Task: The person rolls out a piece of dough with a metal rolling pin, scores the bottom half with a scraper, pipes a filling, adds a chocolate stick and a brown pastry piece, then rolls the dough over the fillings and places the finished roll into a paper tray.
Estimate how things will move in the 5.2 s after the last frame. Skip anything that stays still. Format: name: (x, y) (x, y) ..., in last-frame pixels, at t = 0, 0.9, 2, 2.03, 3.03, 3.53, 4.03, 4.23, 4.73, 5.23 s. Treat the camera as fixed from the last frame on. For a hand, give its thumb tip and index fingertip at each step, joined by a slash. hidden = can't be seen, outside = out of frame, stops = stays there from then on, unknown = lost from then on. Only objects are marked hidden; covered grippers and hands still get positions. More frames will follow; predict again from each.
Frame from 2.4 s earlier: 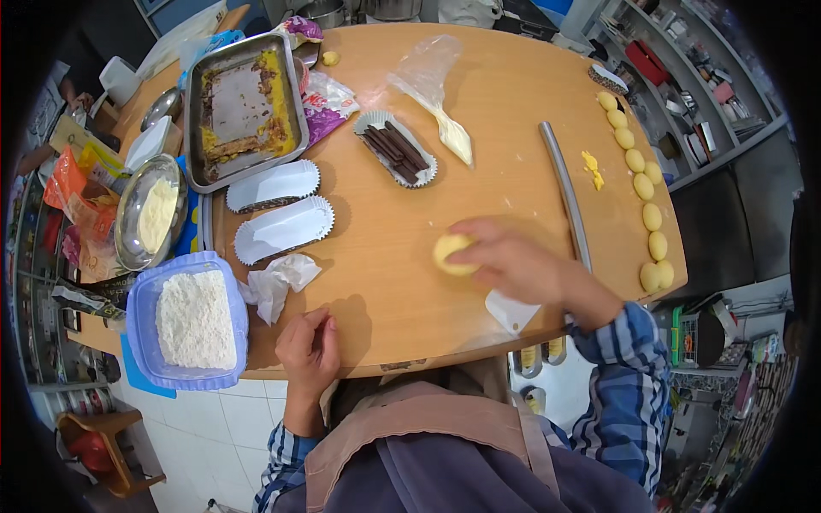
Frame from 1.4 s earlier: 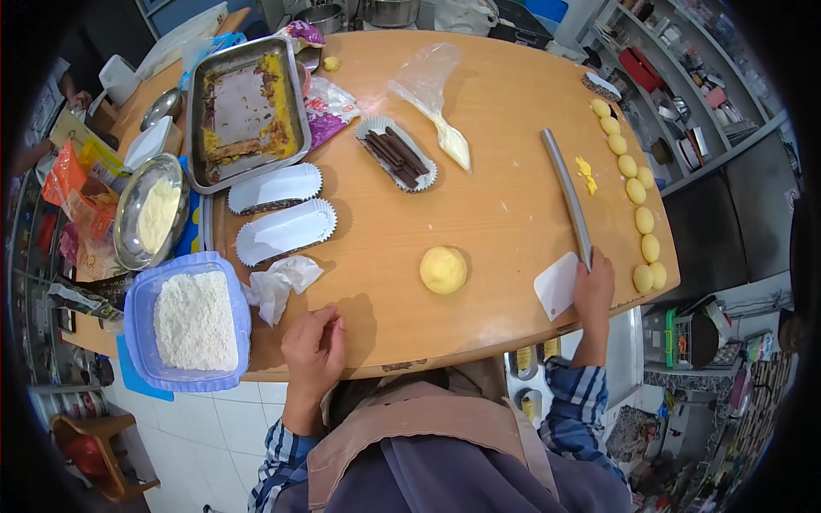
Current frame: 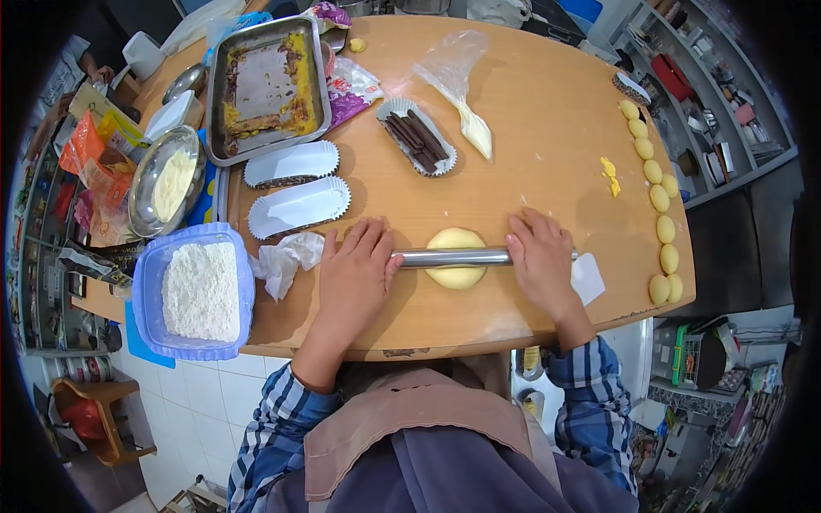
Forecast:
metal rolling pin: (455, 258) (448, 324) (447, 221) (449, 222) (478, 286) (457, 285) (435, 289) (429, 290) (465, 295) (490, 290)
left hand: (395, 259)/(386, 234) (384, 337)/(383, 309) (395, 208)/(373, 165) (393, 208)/(374, 164) (438, 268)/(438, 244) (436, 271)/(435, 267) (413, 243)/(412, 241) (400, 227)/(398, 227) (454, 280)/(456, 243) (521, 297)/(527, 250)
right hand: (509, 243)/(510, 221) (532, 316)/(530, 300) (500, 214)/(520, 218) (503, 212)/(524, 219) (500, 374)/(502, 357) (475, 386)/(495, 342) (477, 381)/(464, 348) (480, 387)/(471, 352) (466, 394)/(488, 347) (487, 393)/(501, 345)

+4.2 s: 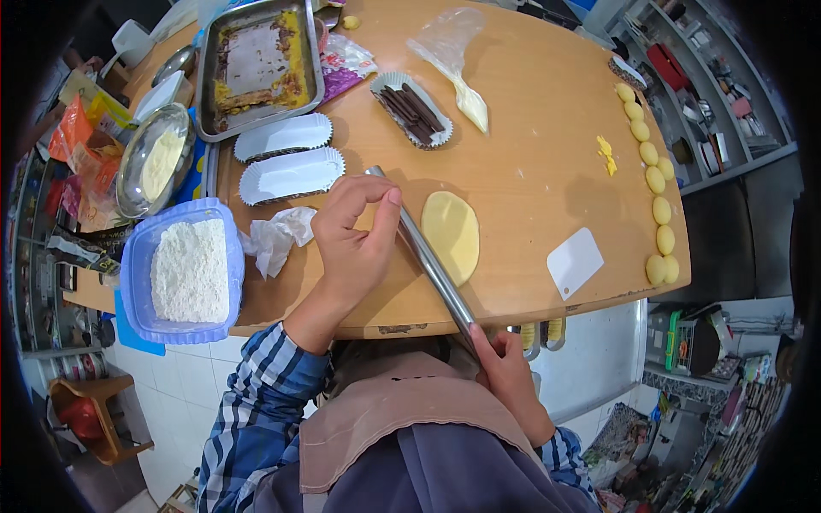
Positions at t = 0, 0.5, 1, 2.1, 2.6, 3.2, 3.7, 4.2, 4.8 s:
pale yellow dough piece: (452, 239) (452, 239) (452, 239) (456, 238) (461, 244) (470, 285) (434, 224) (430, 238) (436, 243)
metal rolling pin: (428, 260) (462, 267) (489, 262) (583, 184) (589, 197) stops
left hand: (396, 196)/(395, 196) (451, 254)/(453, 216) (520, 272)/(525, 224) (436, 211)/(432, 207) (442, 219)/(439, 213) (437, 273)/(437, 265) (418, 270)/(425, 254) (401, 237)/(400, 225) (425, 211)/(422, 204)
right hand: (478, 366)/(469, 329) (464, 373)/(486, 324) (486, 372)/(500, 322) (610, 253)/(615, 222) (476, 225)/(479, 191) (497, 288)/(496, 270) (476, 254)/(470, 239) (480, 216)/(480, 205) (438, 215)/(450, 204)

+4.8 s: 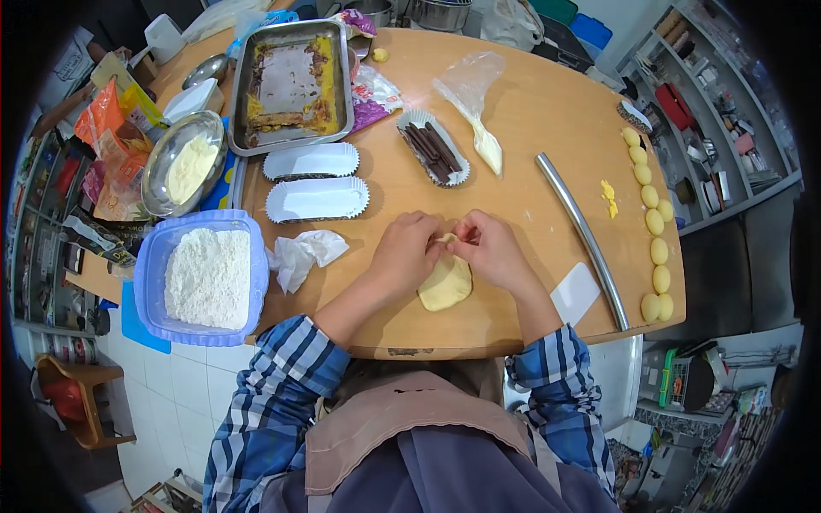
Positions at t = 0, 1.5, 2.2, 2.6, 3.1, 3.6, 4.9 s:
pale yellow dough piece: (445, 274) (443, 262) (441, 264) (444, 266) (445, 265) (444, 259) (445, 257)
left hand: (437, 244)/(434, 237) (419, 229)/(423, 224) (414, 229)/(419, 222) (436, 227)/(420, 222) (436, 223)/(431, 219) (420, 225)/(425, 214) (421, 273)/(423, 255)
right hand: (449, 249)/(460, 239) (462, 222)/(458, 218) (460, 225)/(459, 219) (460, 228)/(450, 219) (455, 224)/(456, 213) (469, 224)/(456, 212) (501, 269)/(484, 229)

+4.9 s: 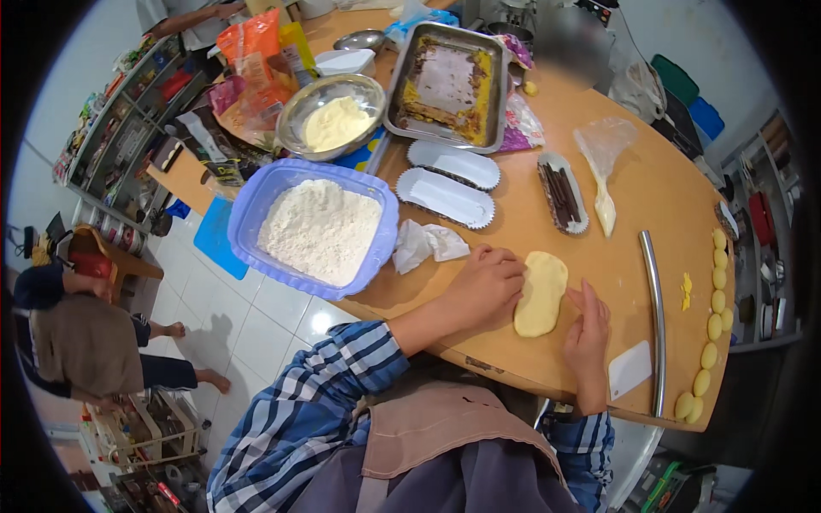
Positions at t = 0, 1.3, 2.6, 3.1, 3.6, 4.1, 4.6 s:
left hand: (515, 300)/(524, 285) (516, 329)/(522, 317) (498, 354)/(508, 347) (507, 347)/(516, 337) (514, 341)/(518, 330) (496, 361)/(507, 349) (492, 366)/(507, 351)
right hand: (582, 321)/(582, 280) (541, 334)/(550, 311) (532, 363)/(532, 349) (540, 357)/(542, 344) (541, 351)/(544, 338) (534, 368)/(534, 353) (549, 368)/(550, 344)

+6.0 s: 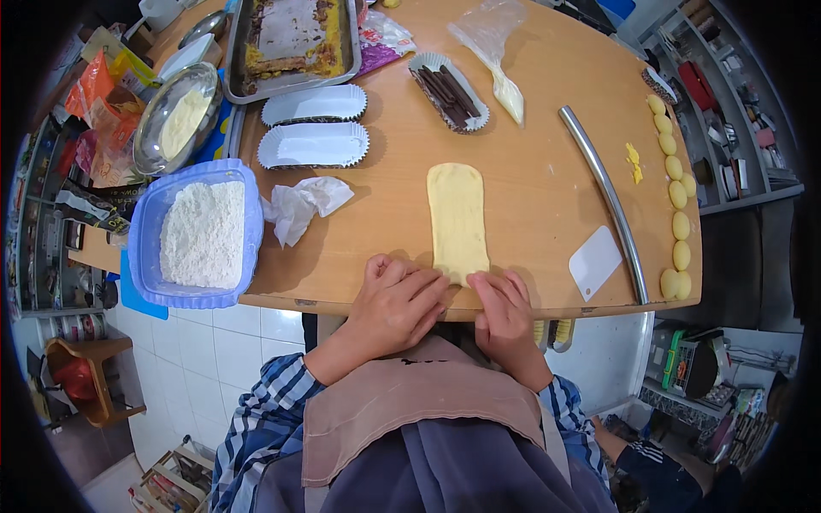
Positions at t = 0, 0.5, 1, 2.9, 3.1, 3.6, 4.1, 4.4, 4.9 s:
left hand: (439, 308)/(447, 284) (442, 316)/(451, 292) (433, 321)/(439, 295) (440, 331)/(445, 301) (439, 325)/(438, 288) (449, 333)/(451, 286) (448, 333)/(448, 287) (450, 334)/(449, 285) (453, 301)/(437, 251)
right hand: (483, 307)/(474, 275) (480, 313)/(472, 285) (458, 327)/(452, 305) (460, 328)/(457, 299) (464, 329)/(462, 299) (487, 328)/(485, 303) (466, 332)/(463, 303) (482, 310)/(484, 275) (477, 295)/(498, 243)

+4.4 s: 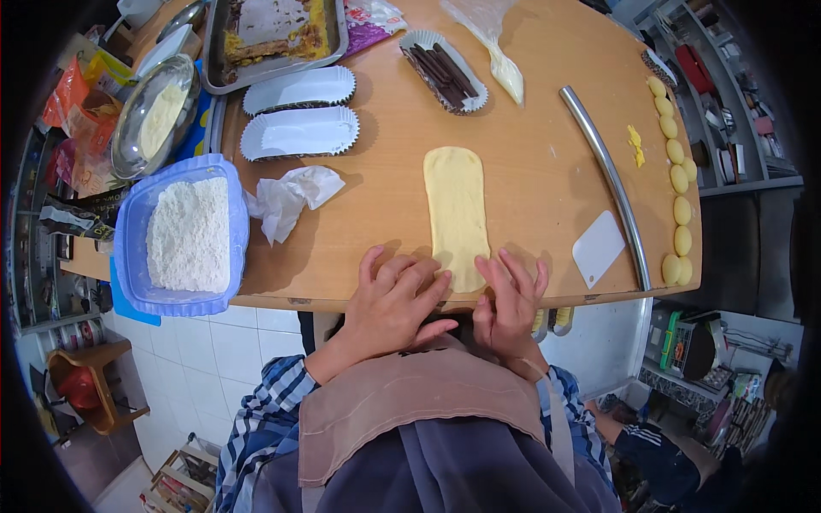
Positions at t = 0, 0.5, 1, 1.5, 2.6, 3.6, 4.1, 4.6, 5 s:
white plastic dough scraper: (598, 248) (598, 248) (598, 248) (598, 248) (598, 248) (594, 242) (567, 245) (561, 250) (569, 260)
left hand: (451, 326)/(449, 276) (454, 292)/(435, 240) (451, 270)/(436, 221) (450, 251)/(433, 203) (439, 198)/(430, 159) (428, 183)/(416, 150) (425, 179)/(415, 150) (432, 307)/(446, 277) (434, 323)/(449, 293)
right hand: (484, 300)/(485, 264) (478, 284)/(500, 231) (482, 267)/(509, 208) (482, 247)/(504, 184) (481, 205)/(492, 141) (570, 261)/(595, 248) (547, 259)/(591, 238) (560, 259)/(575, 244) (572, 272)/(583, 258)

